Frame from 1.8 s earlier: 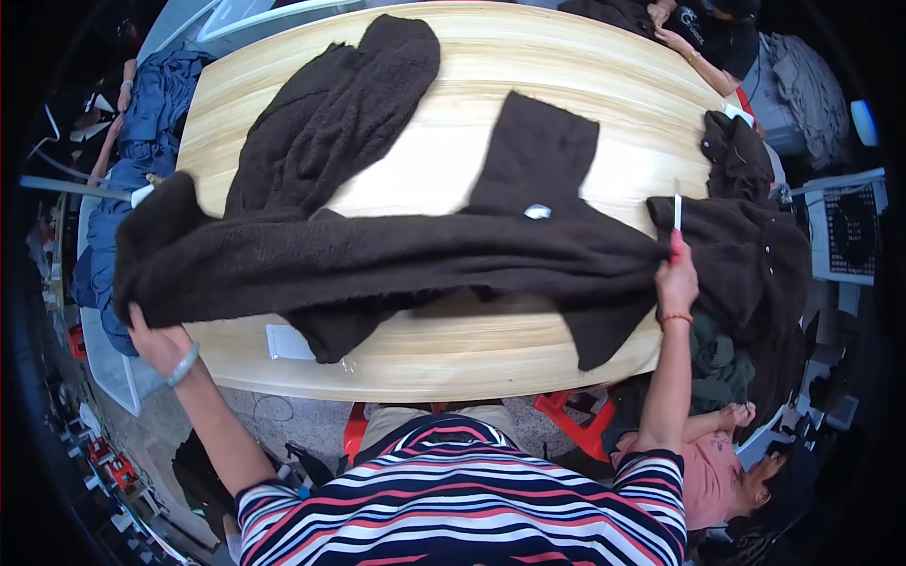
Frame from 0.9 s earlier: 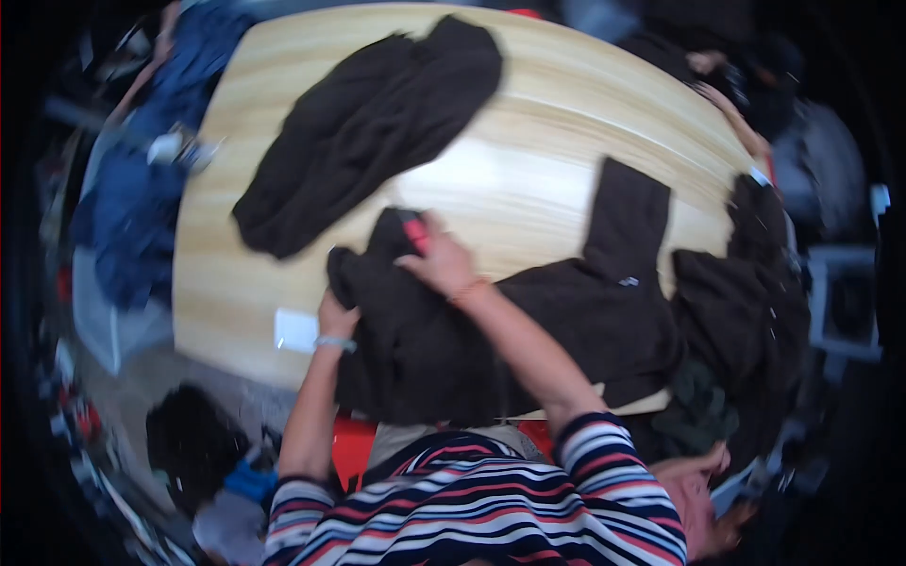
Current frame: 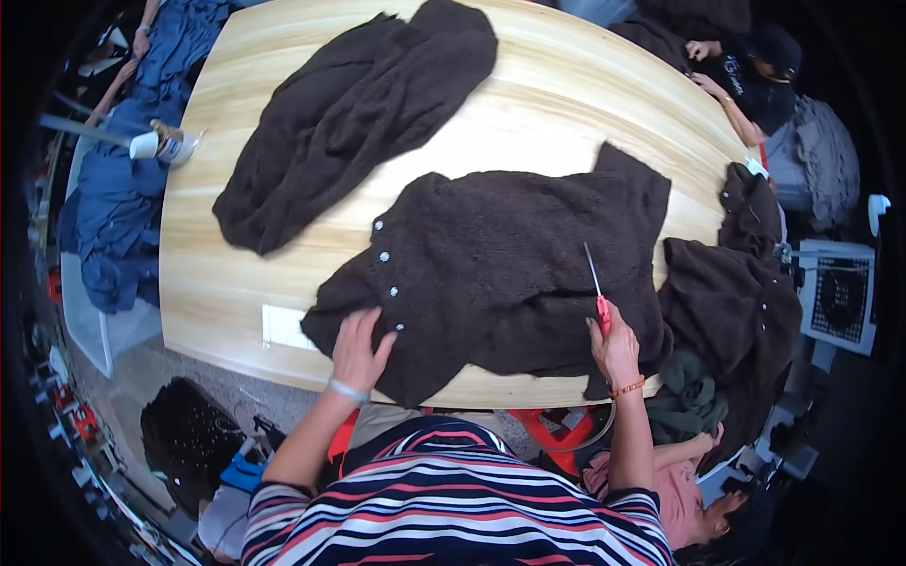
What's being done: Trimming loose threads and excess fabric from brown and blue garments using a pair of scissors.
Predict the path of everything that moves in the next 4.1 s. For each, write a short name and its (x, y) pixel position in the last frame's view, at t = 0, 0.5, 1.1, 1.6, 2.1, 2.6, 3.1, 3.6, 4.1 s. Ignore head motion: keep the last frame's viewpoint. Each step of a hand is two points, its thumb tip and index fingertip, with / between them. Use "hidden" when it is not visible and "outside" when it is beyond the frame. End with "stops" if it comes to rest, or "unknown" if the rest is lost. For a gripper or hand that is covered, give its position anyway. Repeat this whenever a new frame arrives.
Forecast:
red-handled trimming tool: (600, 300) (430, 270) (433, 275) (459, 313) (429, 277) (440, 334) (618, 284) (642, 297) (651, 343)
dark brown buttoned sweater: (503, 276) (497, 255) (497, 253) (487, 265) (488, 258) (507, 265) (547, 275) (532, 291) (532, 304)
left hand: (395, 339)/(380, 307) (439, 286)/(433, 249) (444, 283)/(439, 245) (418, 313)/(410, 276) (411, 311)/(412, 281) (402, 306)/(401, 272) (509, 292)/(523, 237) (247, 228)/(238, 207) (582, 194)/(552, 167)
right hand: (592, 319)/(603, 296) (444, 296)/(456, 283) (446, 301)/(463, 292) (473, 336)/(485, 323) (446, 307)/(464, 300) (459, 361)/(471, 349) (606, 306)/(615, 301) (631, 317)/(640, 307) (630, 357)/(654, 344)

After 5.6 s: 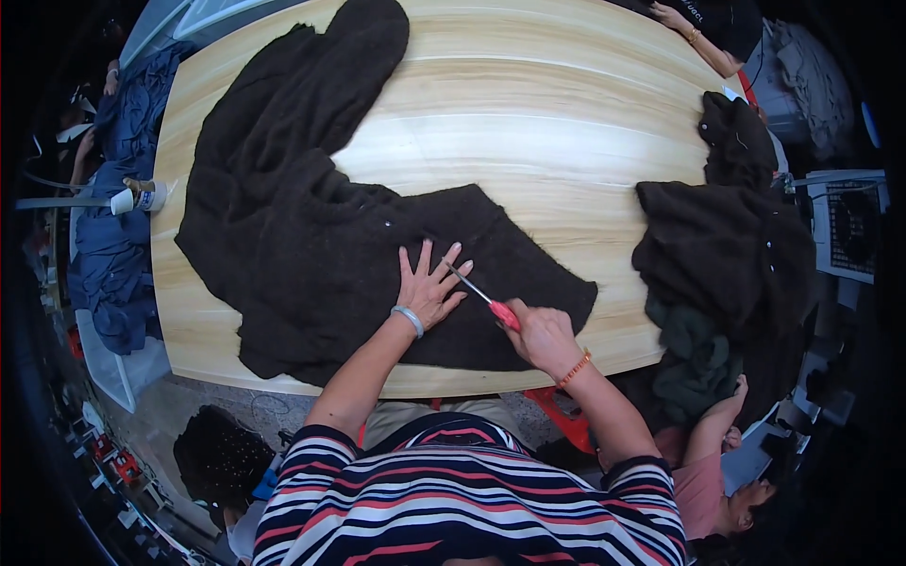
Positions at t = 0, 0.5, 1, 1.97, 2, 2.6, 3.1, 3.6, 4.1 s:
red-handled trimming tool: (493, 304) (510, 316) (501, 298) (464, 259) (465, 258) (467, 274) (445, 254) (445, 242) (446, 260)
left hand: (460, 297)/(470, 264) (463, 294)/(475, 261) (463, 292)/(476, 261) (466, 293)/(479, 262) (466, 293)/(478, 263) (424, 262)/(418, 232) (430, 264)/(426, 238) (427, 262)/(427, 237) (385, 214)/(385, 204)
right hand: (503, 324)/(513, 313) (519, 331)/(533, 325) (514, 317)/(527, 313) (478, 280)/(493, 274) (478, 278)/(493, 273) (484, 294)/(490, 281) (457, 273)/(471, 268) (458, 267)/(471, 261) (458, 284)/(469, 275)

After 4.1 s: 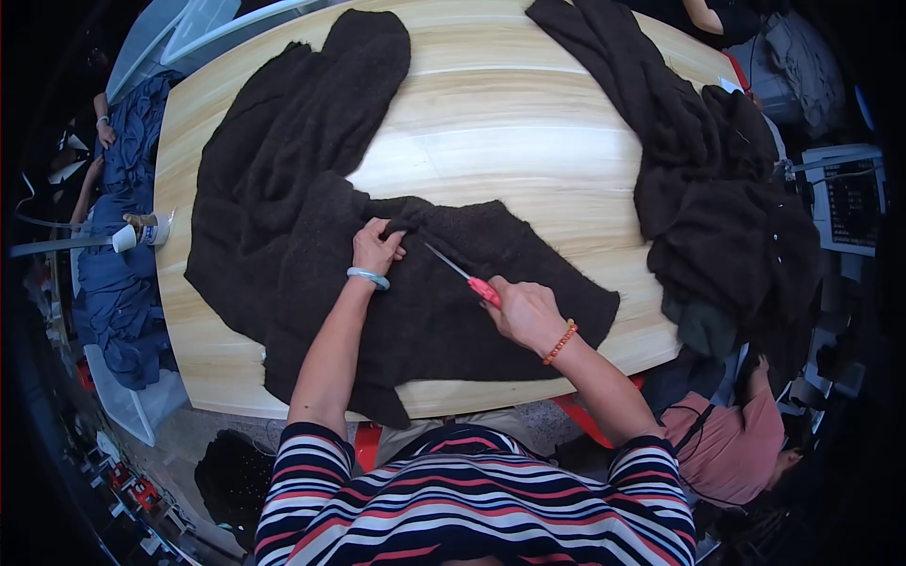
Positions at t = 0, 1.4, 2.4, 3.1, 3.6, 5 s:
red-handled trimming tool: (471, 280) (462, 284) (495, 315) (470, 306) (458, 345) (725, 324)
dark brown buttoned sweater: (408, 297) (418, 299) (427, 303) (425, 306) (475, 304) (696, 267)
left hand: (401, 235)/(401, 224) (405, 226)/(402, 225) (421, 236)/(407, 214) (414, 234)/(413, 242) (456, 239)/(467, 235) (324, 226)/(293, 197)
right hand: (485, 303)/(494, 293) (471, 312)/(483, 305) (507, 337)/(518, 331) (489, 327)/(501, 321) (478, 368)/(483, 354) (708, 344)/(732, 325)

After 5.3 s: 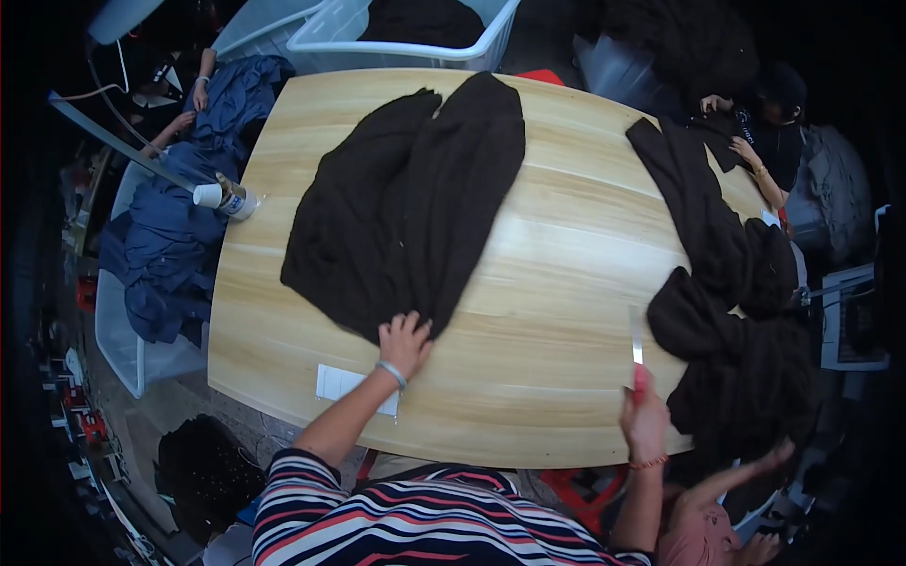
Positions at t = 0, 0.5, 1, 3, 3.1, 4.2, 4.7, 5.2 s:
red-handled trimming tool: (638, 368) (441, 224) (572, 291) (518, 339) (518, 337) (472, 359) (499, 346) (527, 351)
dark brown buttoned sweater: (403, 212) (403, 279) (425, 295) (444, 296) (444, 296) (444, 294) stops
left hand: (427, 344)/(426, 321) (399, 395)/(394, 367) (446, 405)/(453, 391) (522, 359)/(531, 325) (522, 359)/(531, 324) (528, 356)/(533, 323) (510, 332)/(511, 298) (489, 307)/(488, 308)
right hand: (627, 393)/(640, 366) (433, 256)/(458, 232) (563, 315)/(573, 292) (530, 359)/(540, 354) (531, 358)/(540, 353) (496, 375)/(505, 367) (506, 373)/(515, 357) (536, 371)/(545, 361)

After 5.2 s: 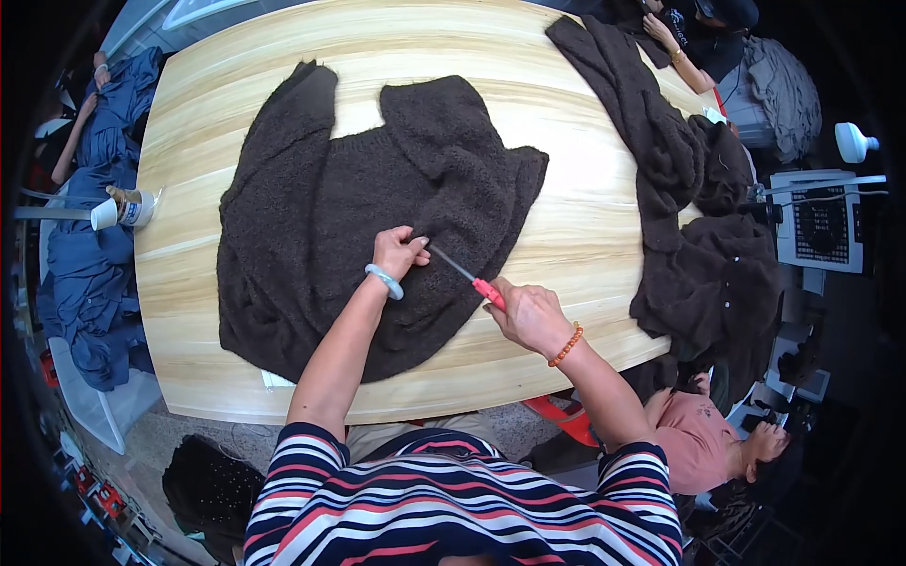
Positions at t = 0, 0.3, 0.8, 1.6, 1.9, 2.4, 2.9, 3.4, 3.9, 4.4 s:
red-handled trimming tool: (476, 282) (466, 284) (467, 274) (395, 231) (409, 225) (464, 281) (438, 302) (426, 292) (445, 339) (440, 366)
dark brown buttoned sweater: (371, 229) (372, 228) (369, 227) (355, 247) (348, 246) (390, 230) (391, 228) (387, 226) (378, 223) (380, 220)
left hand: (423, 239)/(423, 240) (418, 239)/(425, 245) (354, 245)/(336, 226) (253, 337)/(225, 339) (282, 336)/(270, 330) (410, 295)/(401, 258) (396, 283)/(387, 249) (384, 278)/(373, 243) (394, 316)/(387, 282) (396, 310)/(390, 278)
right hand: (490, 302)/(497, 289) (484, 302)/(497, 295) (482, 300)/(492, 289) (410, 261)/(415, 241) (423, 253)/(429, 235) (476, 304)/(481, 287) (457, 321)/(470, 313) (443, 314)/(456, 307) (463, 358)/(470, 348) (456, 378)/(467, 370)

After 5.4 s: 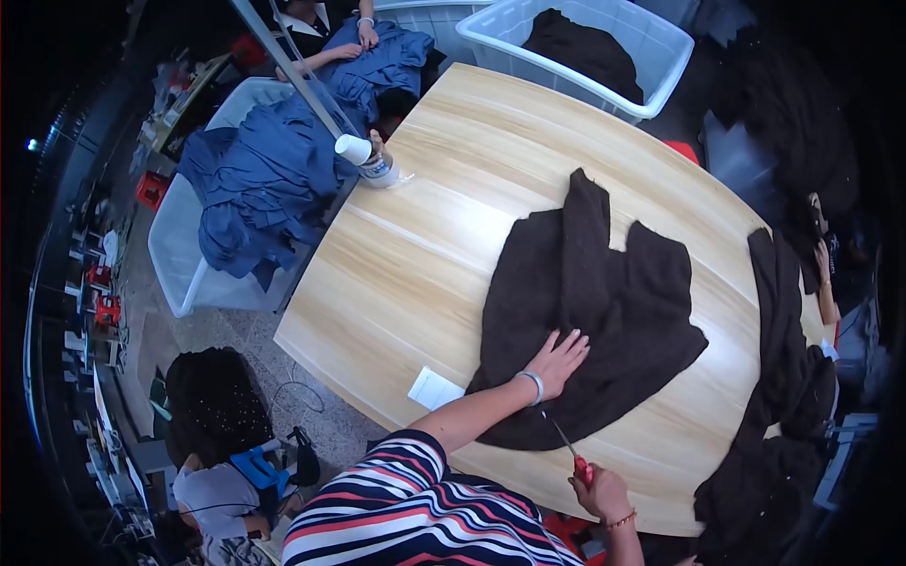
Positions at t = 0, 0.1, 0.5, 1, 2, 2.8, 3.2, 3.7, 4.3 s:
red-handled trimming tool: (576, 457) (584, 452) (550, 454) (621, 399) (584, 427) (592, 414) (582, 411) (555, 385) (581, 389)
dark brown buttoned sweater: (587, 318) (582, 316) (576, 324) (583, 318) (573, 335) stops
left hand: (561, 373)/(585, 345) (561, 372)/(583, 347) (541, 394)/(559, 369) (552, 353)/(516, 306) (537, 350)/(545, 331) (525, 334)/(533, 323) (524, 336)/(530, 326) (526, 339)/(529, 331) (534, 361)/(542, 337)
right hand: (573, 476)/(587, 471) (573, 475)/(586, 471) (554, 476)/(564, 473) (618, 419)/(624, 417) (587, 448)/(593, 435) (591, 433)/(599, 428) (587, 431)/(593, 422) (565, 406)/(572, 405) (583, 410)/(590, 407)

